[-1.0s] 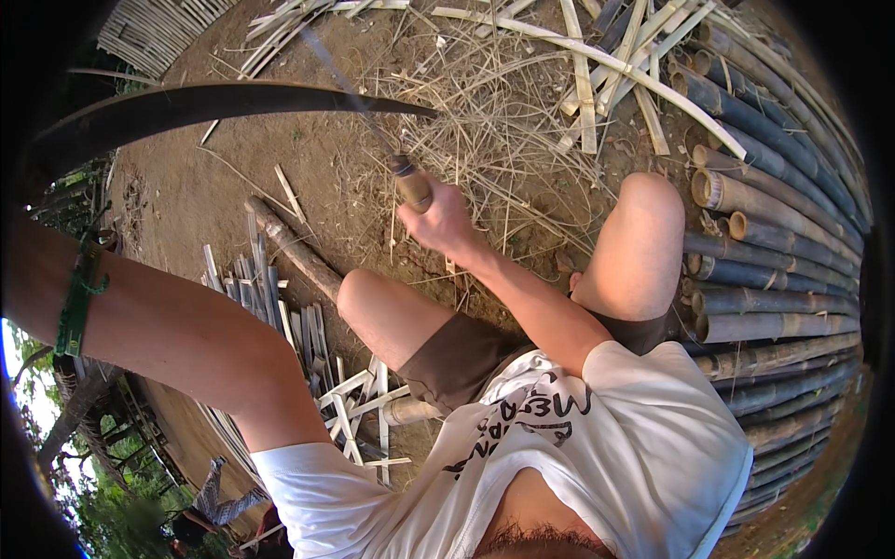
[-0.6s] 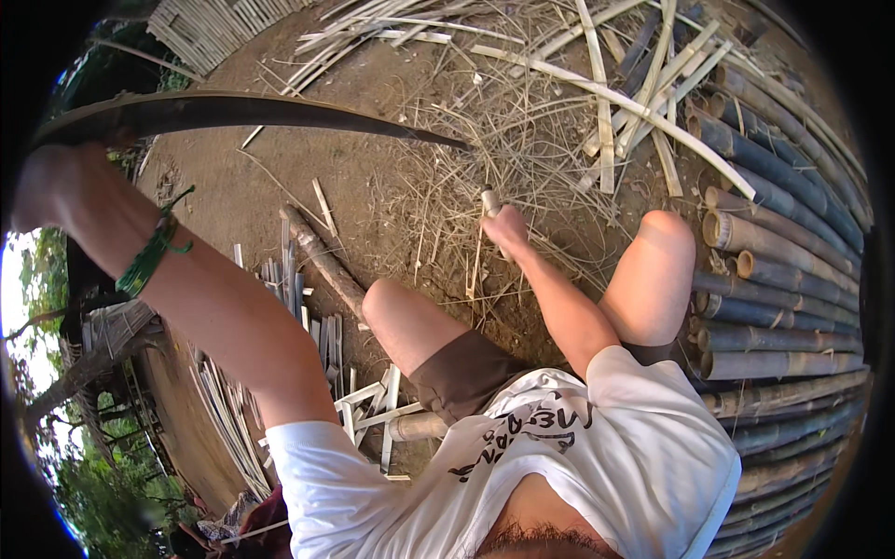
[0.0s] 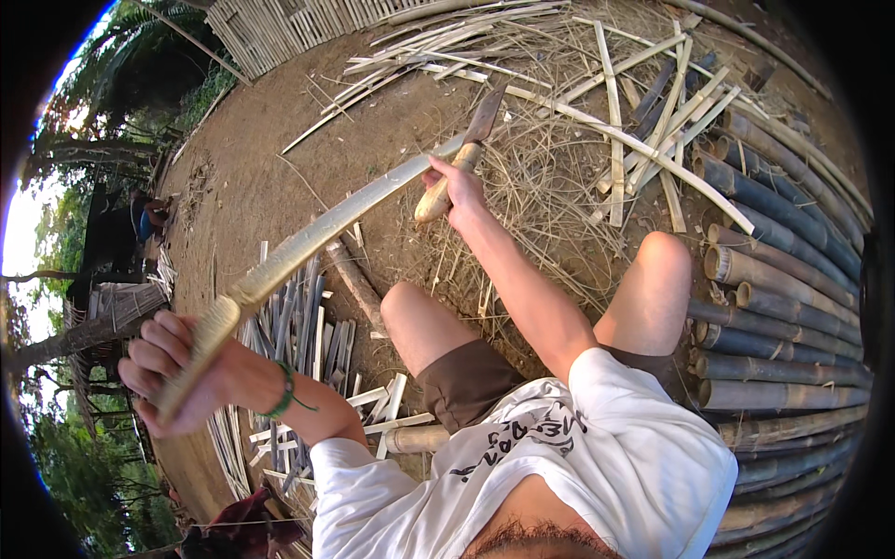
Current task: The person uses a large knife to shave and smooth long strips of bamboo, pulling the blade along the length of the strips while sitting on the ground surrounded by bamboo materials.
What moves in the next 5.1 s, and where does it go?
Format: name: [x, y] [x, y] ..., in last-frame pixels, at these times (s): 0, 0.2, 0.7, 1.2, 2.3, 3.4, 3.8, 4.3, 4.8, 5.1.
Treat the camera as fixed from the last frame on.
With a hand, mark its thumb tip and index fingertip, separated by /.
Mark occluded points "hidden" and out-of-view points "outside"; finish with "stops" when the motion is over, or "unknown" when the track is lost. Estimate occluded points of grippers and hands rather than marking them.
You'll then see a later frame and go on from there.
long bamboo strip with dark outer skin: [336, 221] [352, 222] [457, 46] [277, 73] [308, 154] [276, 178] [279, 164] [295, 161] [282, 177] [277, 198]
large knife with wooden handle: [474, 140] [475, 120] outside [383, 57] [423, 214] [411, 234] [431, 239] [490, 249] [390, 230] [389, 233]
left hand: [136, 404]/[158, 382] [217, 439]/[225, 414] [343, 235]/[306, 199] [184, 6]/outside [152, 124]/[170, 115] [112, 173]/[150, 149] [122, 130]/[158, 111] [119, 150]/[165, 132] [138, 132]/[143, 136] [129, 168]/[147, 167]
right hand: [434, 158]/[438, 162] [430, 137]/[436, 140] [467, 29]/[480, 23] [409, 133]/[422, 116] [445, 270]/[444, 262] [447, 279]/[450, 272] [455, 279]/[460, 274] [494, 288]/[502, 283] [427, 279]/[431, 276] [426, 285]/[430, 279]

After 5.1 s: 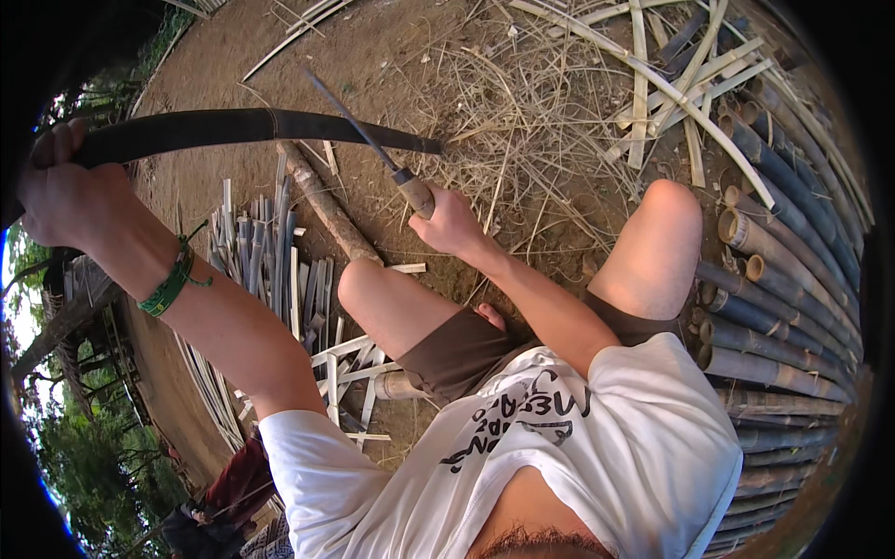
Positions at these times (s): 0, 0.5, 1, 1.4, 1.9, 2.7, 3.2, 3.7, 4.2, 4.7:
long bamboo strip with dark outer skin: [231, 126] [245, 124] [230, 146] [236, 154] [260, 150] [224, 106] [209, 95] [294, 223] [254, 280] [250, 76]
large knife with wooden handle: [382, 154] [453, 172] [434, 175] [431, 164] [489, 163] [484, 156] [603, 134] [714, 233] [812, 295] [743, 252]
right hand: [426, 218]/[431, 210] [459, 215]/[463, 210] [454, 220]/[459, 216] [470, 211]/[473, 204] [500, 207]/[507, 200] [503, 197]/[516, 192] [604, 175]/[616, 175] [718, 259]/[723, 270] [809, 339]/[809, 345] [730, 298]/[732, 313]

